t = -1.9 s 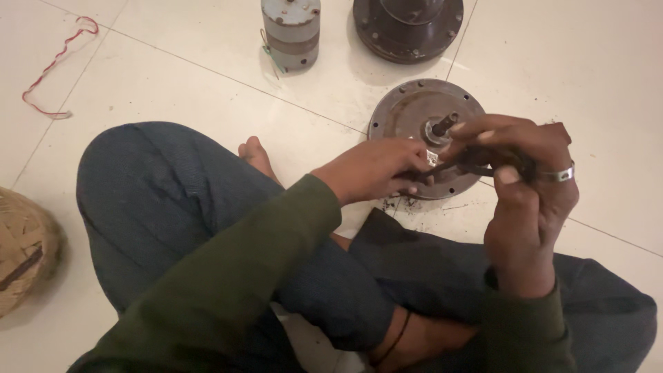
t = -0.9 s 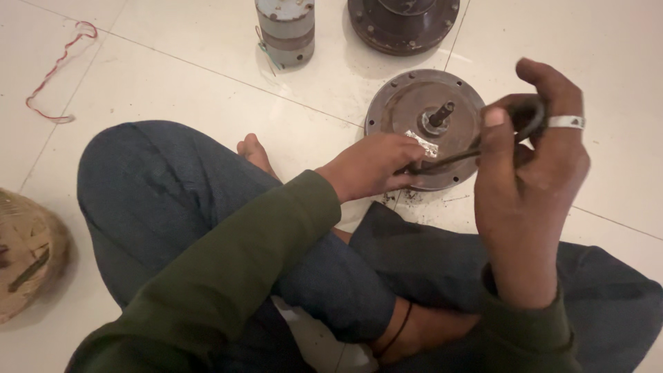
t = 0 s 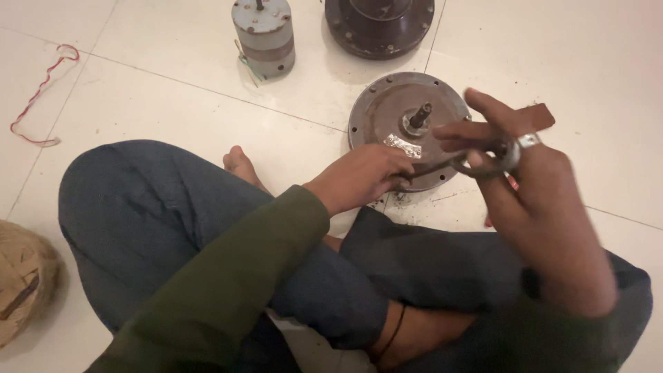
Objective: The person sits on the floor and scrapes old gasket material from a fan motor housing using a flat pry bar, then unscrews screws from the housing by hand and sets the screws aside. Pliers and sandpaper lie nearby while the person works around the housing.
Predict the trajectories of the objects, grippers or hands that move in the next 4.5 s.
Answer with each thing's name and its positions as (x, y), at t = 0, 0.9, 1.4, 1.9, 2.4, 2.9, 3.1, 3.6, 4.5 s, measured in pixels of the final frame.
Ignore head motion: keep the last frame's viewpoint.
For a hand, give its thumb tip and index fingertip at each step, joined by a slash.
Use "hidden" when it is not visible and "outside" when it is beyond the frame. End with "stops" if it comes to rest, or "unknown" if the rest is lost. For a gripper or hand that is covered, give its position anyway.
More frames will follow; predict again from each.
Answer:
dark metal pry bar with looped handle: (458, 161) (469, 164) (464, 166) (433, 168) (441, 154) (455, 151) (455, 156) (437, 165) (584, 160)
left hand: (404, 187)/(407, 171) (406, 189)/(395, 172) (397, 190)/(403, 179) (407, 189)/(412, 174) (392, 187)/(393, 169) (384, 186)/(397, 167) (393, 186)/(410, 166) (404, 189)/(391, 171) (355, 182)/(351, 176)
right hand: (475, 154)/(474, 91) (493, 132)/(497, 94) (490, 141)/(473, 103) (446, 181)/(419, 127) (461, 150)/(446, 124) (483, 138)/(474, 118) (474, 141)/(481, 93) (469, 162)/(442, 108) outside

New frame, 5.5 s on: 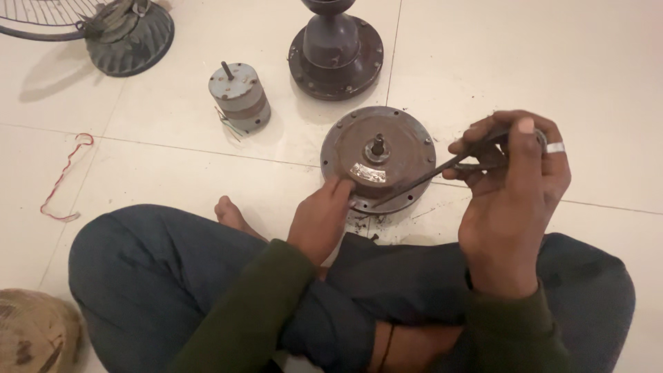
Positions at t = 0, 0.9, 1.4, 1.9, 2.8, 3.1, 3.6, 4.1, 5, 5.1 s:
dark metal pry bar with looped handle: (461, 157) (480, 160) (484, 159) (482, 159) (502, 160) (499, 160) (511, 161) (528, 161) (536, 162) (539, 161)
left hand: (351, 203)/(348, 194) (348, 206)/(342, 192) (344, 212)/(348, 203) (368, 218)/(356, 208) (365, 218)/(375, 208) (375, 216)/(368, 207) (374, 215)/(366, 207) (380, 217)/(369, 208) stops
right hand: (529, 122)/(505, 122) (555, 126)/(528, 123) (528, 127)/(507, 121) (547, 127)/(524, 126) (568, 127)/(543, 122) (569, 127)/(544, 123) (578, 129)/(552, 124) (589, 130)/(564, 125) stops

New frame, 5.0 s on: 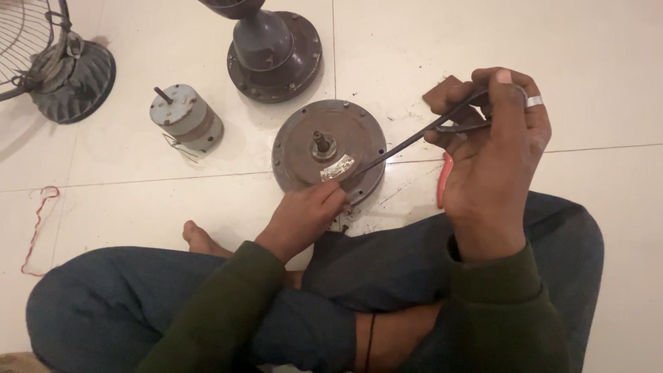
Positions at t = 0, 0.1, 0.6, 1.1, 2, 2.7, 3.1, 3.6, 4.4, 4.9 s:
dark metal pry bar with looped handle: (435, 124) (436, 123) (435, 124) (444, 124) (447, 120) (418, 176) (414, 189) stops
left hand: (343, 208)/(337, 202) (348, 207)/(334, 201) (344, 209)/(341, 202) (338, 208)/(344, 199) (344, 204)/(339, 200) (341, 205)/(350, 193) (352, 203)/(340, 195) (341, 205)/(349, 196) stops
right hand: (508, 77)/(484, 80) (508, 76)/(484, 77) (508, 77)/(486, 77) (510, 76)/(489, 78) (510, 76)/(487, 76) (415, 127)/(422, 127) (377, 138)/(385, 121) (375, 142)/(381, 120) stops

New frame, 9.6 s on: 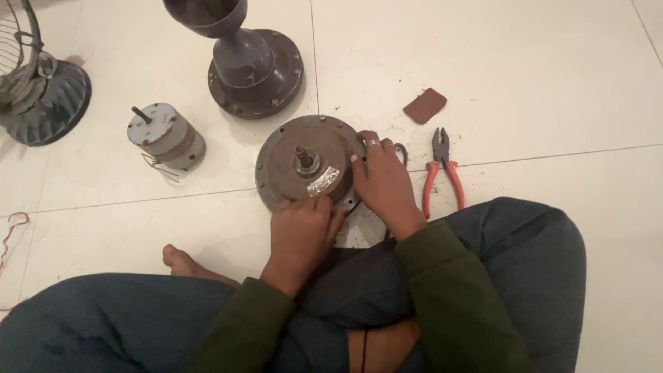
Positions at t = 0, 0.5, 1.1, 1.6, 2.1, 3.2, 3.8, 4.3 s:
left hand: (343, 211)/(326, 209) (342, 208)/(328, 213) (323, 202)/(313, 207) (326, 244)/(318, 240) (264, 183)/(264, 178) (279, 142)/(278, 122) (276, 141)/(270, 140) (274, 145)/(270, 141)
right hand: (355, 158)/(362, 133) (356, 159)/(362, 134) (355, 158)/(361, 134) (356, 158)/(362, 134) (364, 159)/(371, 134) (355, 206)/(389, 145) (352, 205)/(382, 142) (353, 203)/(387, 138)

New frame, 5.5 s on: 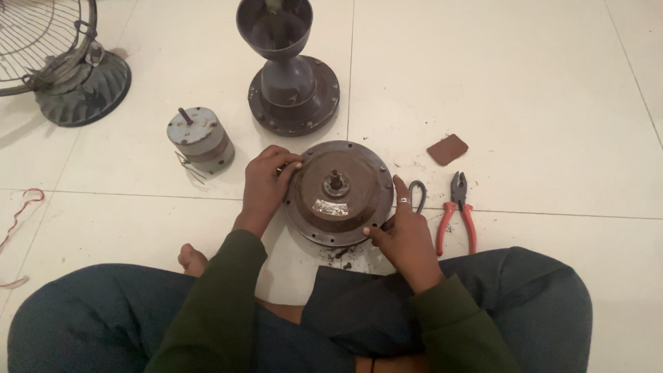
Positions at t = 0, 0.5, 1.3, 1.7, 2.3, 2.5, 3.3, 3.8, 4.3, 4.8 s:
left hand: (298, 163)/(299, 158) (300, 162)/(289, 163) (301, 163)/(286, 167) (295, 170)/(300, 160) (299, 164)/(287, 168) (298, 162)/(283, 167) (294, 169)/(298, 157) (298, 167)/(291, 161) (295, 170)/(289, 155) (297, 167)/(293, 159)

